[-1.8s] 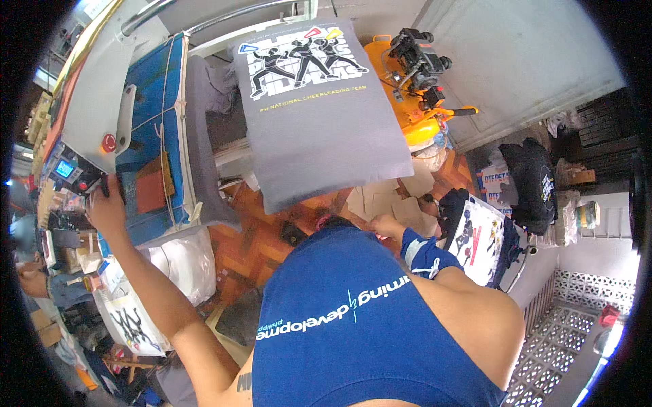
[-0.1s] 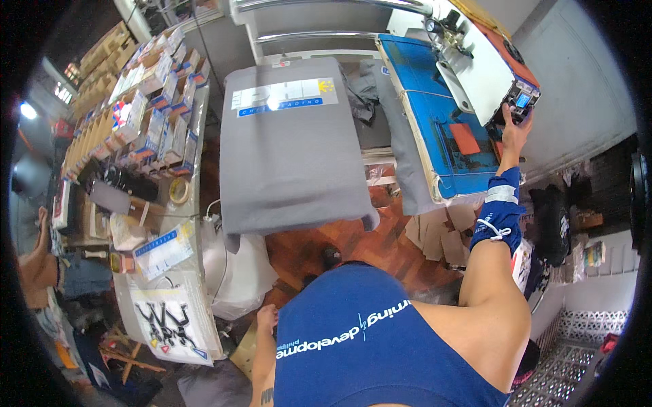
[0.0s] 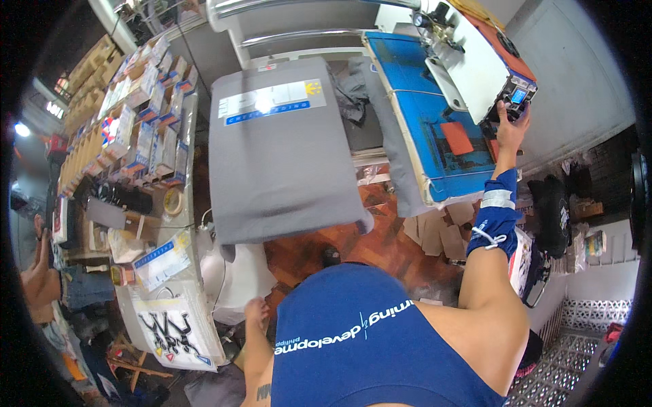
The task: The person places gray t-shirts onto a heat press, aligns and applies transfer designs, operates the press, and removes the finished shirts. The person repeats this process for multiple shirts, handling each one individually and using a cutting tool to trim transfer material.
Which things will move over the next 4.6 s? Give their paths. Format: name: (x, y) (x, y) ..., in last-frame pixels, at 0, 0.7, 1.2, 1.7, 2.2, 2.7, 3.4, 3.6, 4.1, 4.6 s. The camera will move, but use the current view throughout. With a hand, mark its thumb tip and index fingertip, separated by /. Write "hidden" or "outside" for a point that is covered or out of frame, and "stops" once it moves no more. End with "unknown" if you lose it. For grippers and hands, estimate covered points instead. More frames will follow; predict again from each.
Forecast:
gray t-shirt with small crest: (281, 151) (281, 151) (363, 143) (466, 258) (381, 242) (295, 235) (275, 136) (287, 148) (295, 167) (296, 167)
left hand: (260, 298)/(261, 298) (210, 133)/(232, 133) (273, 174)/(301, 142) (428, 214)/(445, 208) (251, 249)/(240, 237) (164, 258)/(163, 251) (123, 97)/(123, 95) (172, 81)/(169, 80) (206, 89)/(202, 86) (225, 86)/(220, 84)
right hand: (498, 102)/(528, 104) (519, 99)/(539, 97) (311, 28)/(318, 29) unknown

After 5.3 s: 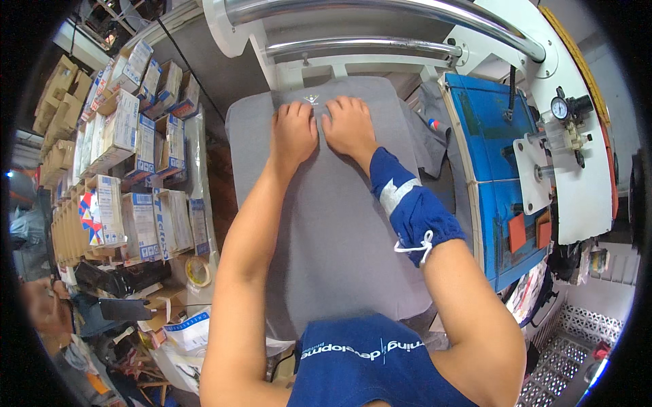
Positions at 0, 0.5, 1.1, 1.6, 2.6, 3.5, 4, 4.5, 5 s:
gray t-shirt with small crest: (331, 198) (336, 227) (344, 238) (327, 240) (335, 197) (324, 202) (332, 201) (334, 220) (331, 220)
left hand: (311, 118)/(310, 110) (273, 249)/(254, 228) (234, 286)/(240, 283) (235, 287)/(237, 280) (195, 163)/(210, 159) (218, 162)/(217, 158) (247, 230)/(262, 228) (258, 281)/(267, 277) (305, 180)/(302, 161)
right hand: (325, 117)/(329, 106) (412, 226)/(417, 210) (442, 256)/(437, 252) (448, 258)/(441, 253) (439, 130)/(422, 130) (440, 136)/(425, 141) (427, 202)/(413, 212) (432, 257)/(420, 257) (353, 178)/(357, 156)

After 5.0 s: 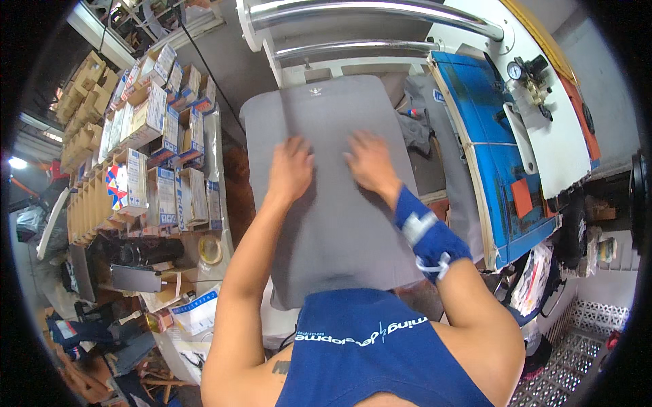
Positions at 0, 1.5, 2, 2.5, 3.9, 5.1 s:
gray t-shirt with small crest: (331, 188) (339, 240) stops
cheerleader design transfer sheet: (194, 364) (194, 364) (216, 378) (215, 378) (329, 218) (325, 175)
left hand: (308, 158)/(305, 143) (248, 318)/(242, 315) (239, 334)/(233, 341) (230, 351)/(232, 351) (291, 263)/(299, 256) (287, 225)/(276, 210)
right hand: (349, 156)/(352, 138) (426, 167)/(428, 157) (347, 202)/(344, 184) (346, 205)/(343, 187) (422, 201)/(404, 202) (386, 204)/(397, 185)

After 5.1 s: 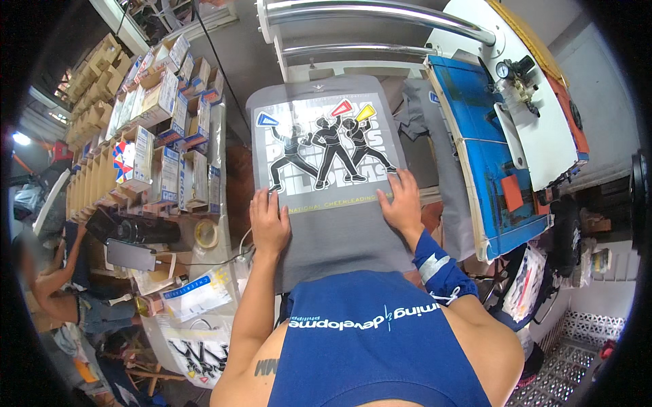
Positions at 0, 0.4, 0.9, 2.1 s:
left hand: (283, 208)/(274, 192) (282, 206)/(273, 191) (283, 207)/(274, 191) (281, 159)/(278, 150)

